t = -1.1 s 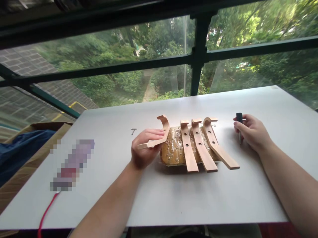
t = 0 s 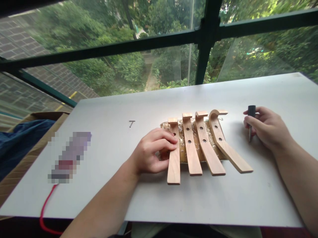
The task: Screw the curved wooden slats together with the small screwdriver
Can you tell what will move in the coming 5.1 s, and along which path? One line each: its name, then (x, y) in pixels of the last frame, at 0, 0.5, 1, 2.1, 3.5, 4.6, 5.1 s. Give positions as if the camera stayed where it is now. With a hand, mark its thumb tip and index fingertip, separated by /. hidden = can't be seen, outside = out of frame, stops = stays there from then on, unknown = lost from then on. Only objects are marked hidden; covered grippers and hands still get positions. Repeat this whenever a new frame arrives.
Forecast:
small dark screw: (132, 122) (132, 122) (132, 122) (132, 122) (138, 120) hidden hidden
left hand: (174, 157)/(176, 151) (174, 156)/(177, 149) (173, 155)/(176, 148) (130, 128)/(127, 128) (137, 119)/(136, 120) (142, 123)/(145, 118) (153, 129)/(150, 122)

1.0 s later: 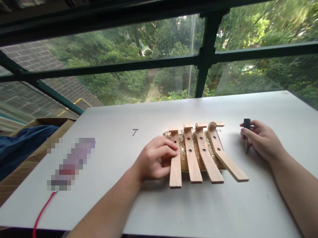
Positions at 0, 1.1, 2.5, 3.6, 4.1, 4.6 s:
small black-handled screwdriver: (247, 131) (246, 135) (242, 133) hidden (249, 130) (272, 122)
left hand: (175, 164)/(178, 157) (133, 136)/(130, 136) (141, 128)/(140, 128) (146, 132)/(149, 127) (156, 138)/(154, 131) (173, 142)/(166, 136)

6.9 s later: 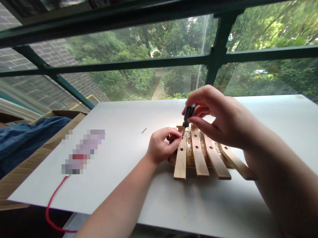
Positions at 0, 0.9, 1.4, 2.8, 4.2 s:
small black-handled screwdriver: (188, 116) (184, 118) (184, 119) (180, 123) (182, 121)
right hand: (195, 121)/(184, 108) (193, 122)/(185, 112) (192, 123)/(187, 116) (188, 125)/(184, 125) (190, 124)/(184, 120)

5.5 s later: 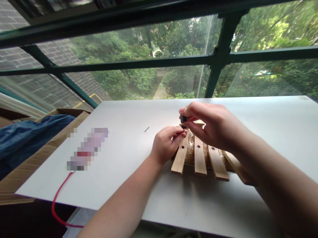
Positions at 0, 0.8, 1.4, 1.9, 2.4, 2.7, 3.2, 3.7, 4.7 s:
small black-handled screwdriver: (184, 121) (184, 121) (194, 116) (198, 118) (195, 119) (194, 118) stops
right hand: (190, 124)/(186, 123) (193, 124)/(181, 116) (201, 120)/(189, 109) (206, 122)/(194, 111) (201, 124)/(191, 113) (200, 121)/(190, 110) stops

